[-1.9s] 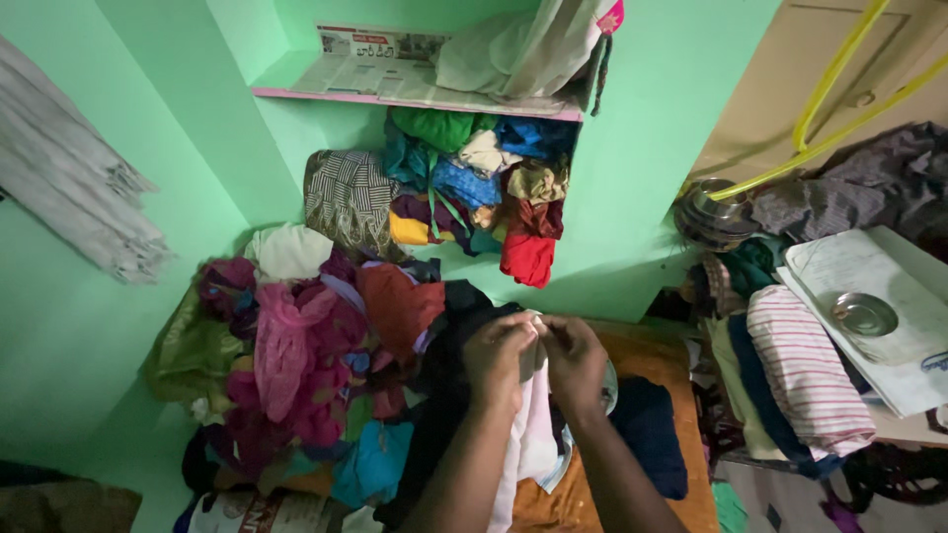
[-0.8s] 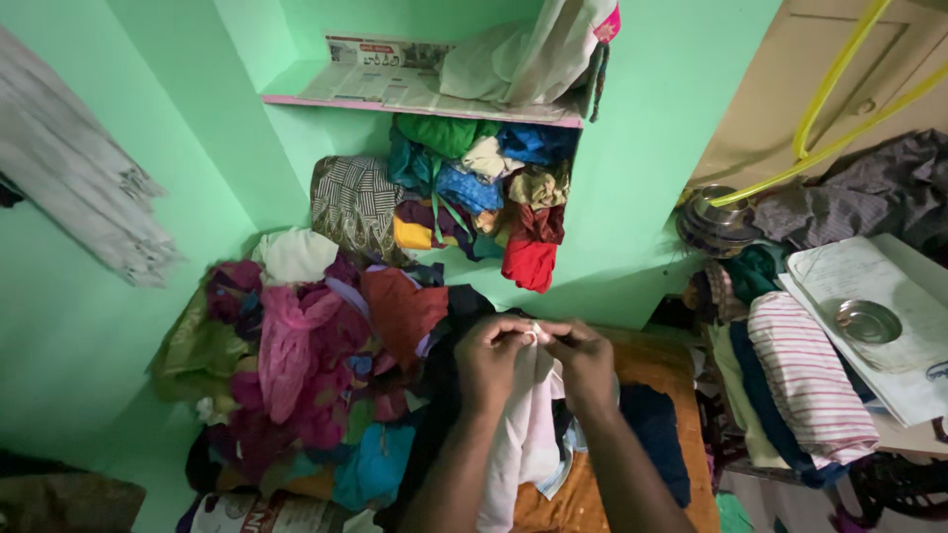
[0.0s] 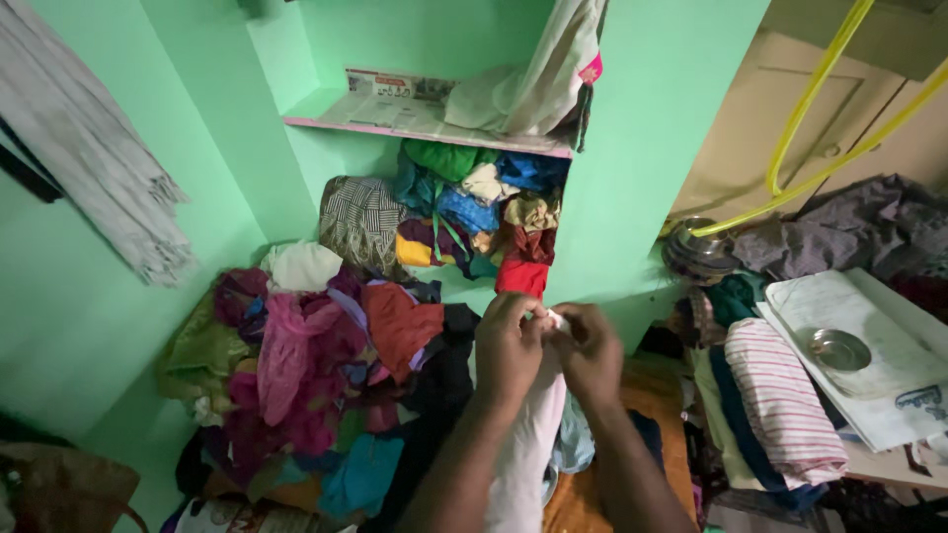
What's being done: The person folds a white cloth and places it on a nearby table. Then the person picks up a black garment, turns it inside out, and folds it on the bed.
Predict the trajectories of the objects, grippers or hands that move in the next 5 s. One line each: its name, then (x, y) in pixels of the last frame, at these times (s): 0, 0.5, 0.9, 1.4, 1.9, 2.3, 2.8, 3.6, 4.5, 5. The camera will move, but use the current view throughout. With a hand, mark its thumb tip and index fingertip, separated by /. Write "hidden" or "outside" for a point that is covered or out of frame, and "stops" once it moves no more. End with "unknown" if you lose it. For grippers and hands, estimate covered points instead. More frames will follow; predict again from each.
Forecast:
white cloth: (530, 429) (565, 415) (546, 415) (529, 420) (541, 422) (572, 401) (544, 362) (521, 361) (542, 351) (515, 375)
left hand: (549, 315)/(539, 312) (551, 321)/(548, 306) (559, 332)/(556, 321) (548, 341)/(555, 327) (545, 388)/(538, 371) (493, 384)/(473, 371) (484, 308)/(478, 296) (460, 259)/(471, 251) (448, 282)/(449, 273) (446, 305)/(444, 295)
right hand: (550, 333)/(556, 314) (565, 311)/(562, 303) (575, 319)/(574, 317) (571, 343)/(579, 332) (590, 336)/(596, 331) (659, 307)/(671, 303) (681, 305)/(695, 308) (658, 278)/(675, 278) (668, 287)/(690, 279) (631, 308)/(645, 305)

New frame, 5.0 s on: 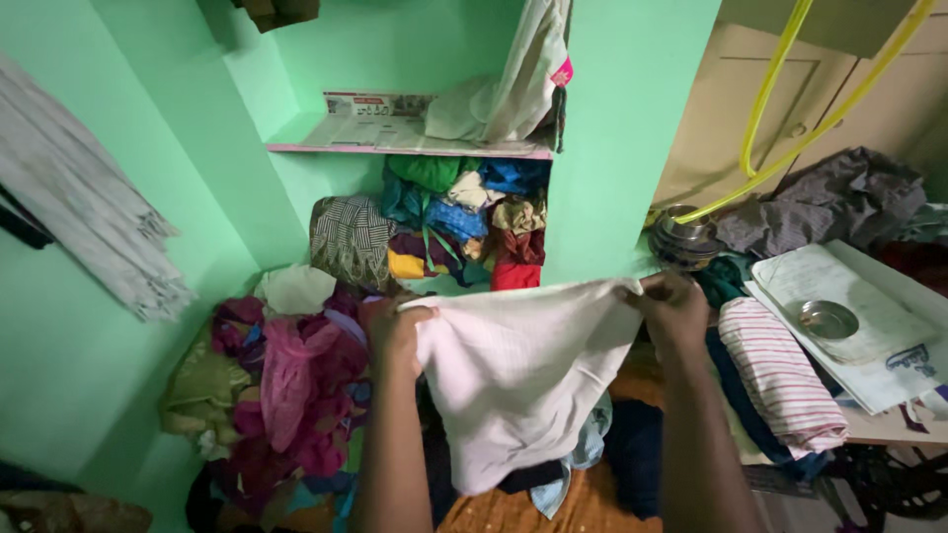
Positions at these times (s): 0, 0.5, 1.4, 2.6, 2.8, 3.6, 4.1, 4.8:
white cloth: (515, 373) (537, 403) (532, 389) (551, 401) (532, 416) (544, 368) (534, 356) (563, 370)
left hand: (440, 311)/(437, 301) (518, 294)/(515, 296) (524, 326)/(529, 313) (524, 356)/(525, 348) (532, 349)/(536, 334) (517, 338)/(519, 303) (519, 293)/(511, 279) (509, 305)/(497, 284)
right hand: (622, 296)/(634, 291) (532, 301)/(541, 295) (561, 305)/(567, 284) (572, 327)/(576, 315) (568, 329)/(575, 316) (579, 271)/(579, 271) (589, 266)/(577, 273) (596, 287)/(589, 260)

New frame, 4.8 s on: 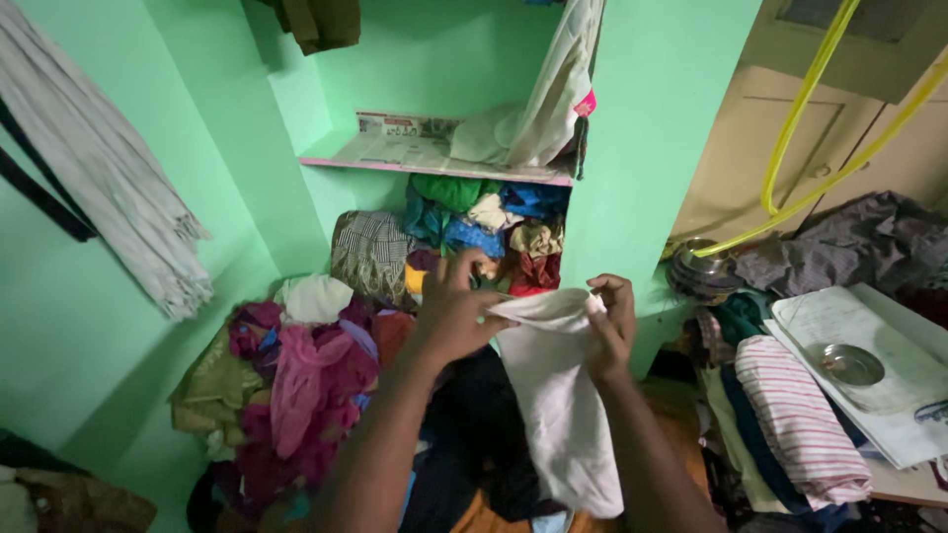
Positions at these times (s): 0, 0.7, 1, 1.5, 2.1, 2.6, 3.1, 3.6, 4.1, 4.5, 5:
white cloth: (563, 392) (511, 406) (499, 418) (520, 399) (533, 389) (512, 386) (514, 394) (514, 401) (523, 331) (515, 320) (542, 340)
left hand: (512, 324)/(502, 303) (515, 340)/(499, 322) (512, 334)/(497, 318) (502, 340)/(484, 323) (492, 352)/(486, 338) (496, 320)/(482, 306) (506, 312)/(498, 314) (477, 304)/(520, 298) (502, 354)/(533, 375) (495, 328)/(490, 316) (466, 353)/(469, 343)
right hand: (600, 311)/(594, 285) (573, 338)/(580, 322) (570, 375)/(566, 353) (562, 333)/(558, 321) (568, 312)/(574, 311) (567, 306)/(585, 297) (525, 350)/(538, 315) (543, 330)/(538, 326) (558, 307)/(550, 299) (604, 318)/(582, 299) (569, 335)/(578, 317)

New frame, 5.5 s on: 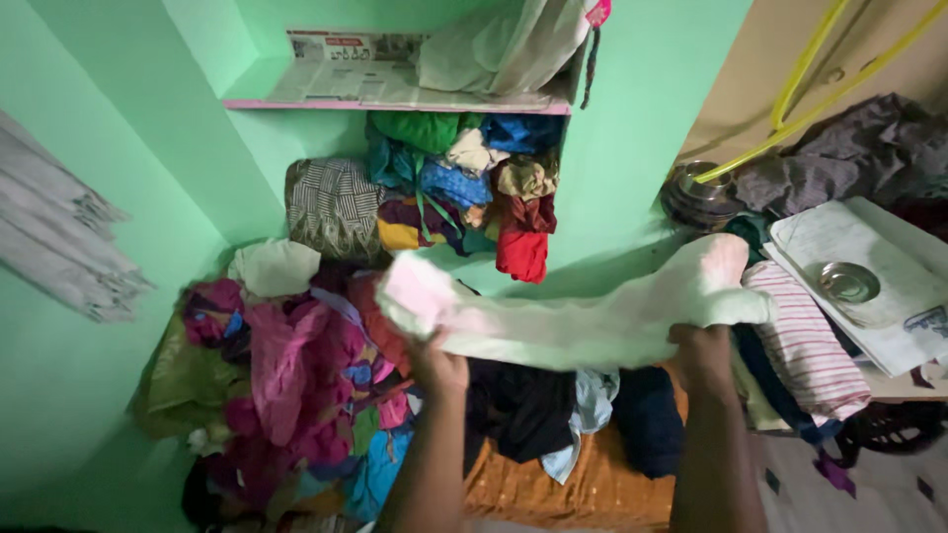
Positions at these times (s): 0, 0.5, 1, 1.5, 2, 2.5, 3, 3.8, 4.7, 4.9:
white cloth: (570, 329) (551, 319) (561, 335) (568, 316) (567, 338) (582, 347) (574, 329) (547, 304) (565, 348) (565, 335)
left hand: (446, 326)/(412, 305) (527, 320)/(525, 301) (559, 323)/(547, 312) (600, 343)/(572, 302) (562, 325)/(548, 305) (586, 339)/(569, 308) (570, 308)/(569, 309) (452, 333)/(479, 332) (487, 340)/(491, 295) (492, 316)/(493, 302)
right hand: (671, 334)/(678, 296) (554, 355)/(556, 309) (563, 338)/(556, 327) (584, 342)/(571, 333) (606, 345)/(575, 332) (583, 373)/(572, 319) (596, 328)/(572, 317) (593, 312)/(580, 303) (636, 345)/(621, 328) (635, 332)/(623, 307)

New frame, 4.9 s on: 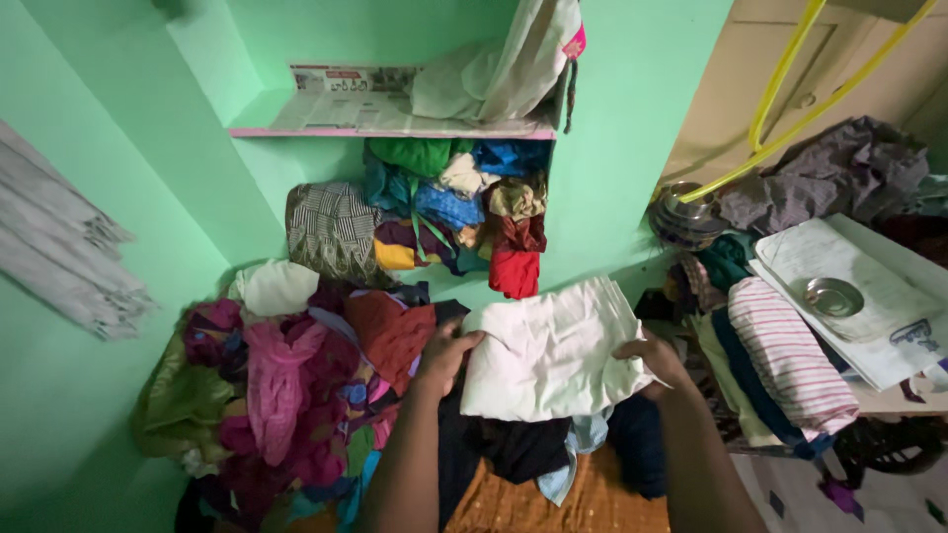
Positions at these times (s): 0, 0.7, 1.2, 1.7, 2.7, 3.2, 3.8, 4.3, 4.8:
white cloth: (551, 355) (567, 340) (565, 357) (562, 354) (551, 350) (530, 330) (513, 356) (524, 360) (541, 353)
left hand: (479, 337)/(481, 324) (493, 355)/(504, 334) (484, 346)/(492, 325) (443, 335)/(462, 334) (467, 354)/(478, 340) (527, 324)/(524, 314) (517, 350)/(517, 340) (496, 351)/(512, 351) (531, 346)/(540, 346)
right hand: (618, 352)/(607, 327) (634, 350)/(617, 328) (644, 354)/(628, 331) (643, 351)/(632, 335) (634, 338)/(618, 323) (532, 349)/(544, 298) (530, 366)/(505, 340) (546, 343)/(542, 352) (574, 328)/(550, 339)

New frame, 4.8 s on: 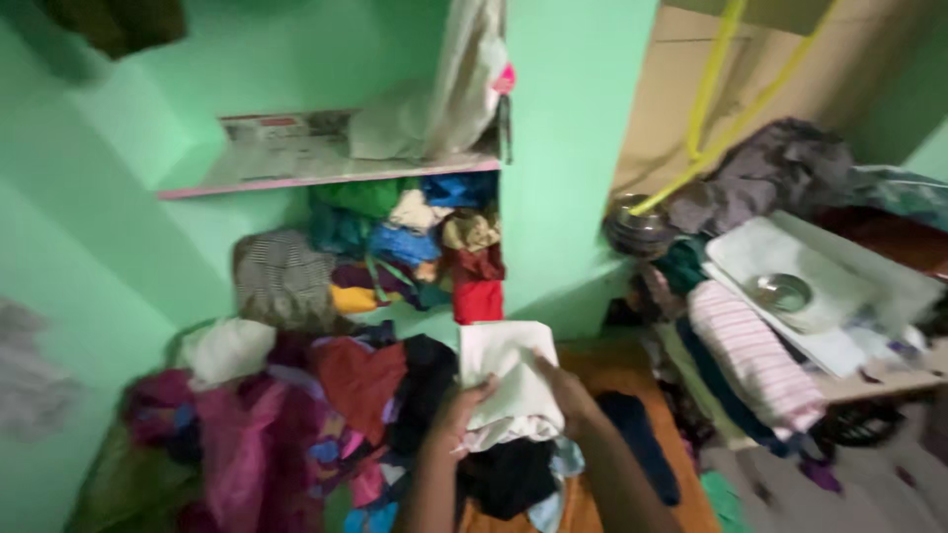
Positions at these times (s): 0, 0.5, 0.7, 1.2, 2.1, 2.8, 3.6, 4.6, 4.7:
white cloth: (508, 382) (529, 372) (582, 365) (763, 373) (756, 321) (753, 311) (759, 341) hidden hidden
left hand: (496, 377)/(506, 376) (504, 343)/(506, 359) (550, 331)/(564, 334) (711, 341)/(718, 348) (777, 350)/(741, 314) (758, 317)/(719, 311) (516, 477)/(509, 464) (446, 431)/(442, 424) (444, 418)/(441, 417)
right hand: (538, 353)/(516, 366) (553, 346)/(548, 351) (615, 346)/(597, 356) (838, 384)/(830, 383) (795, 341)/(794, 303) (780, 319)/(780, 295) (612, 416)/(594, 411) (478, 420)/(474, 418) (475, 413)/(472, 409)

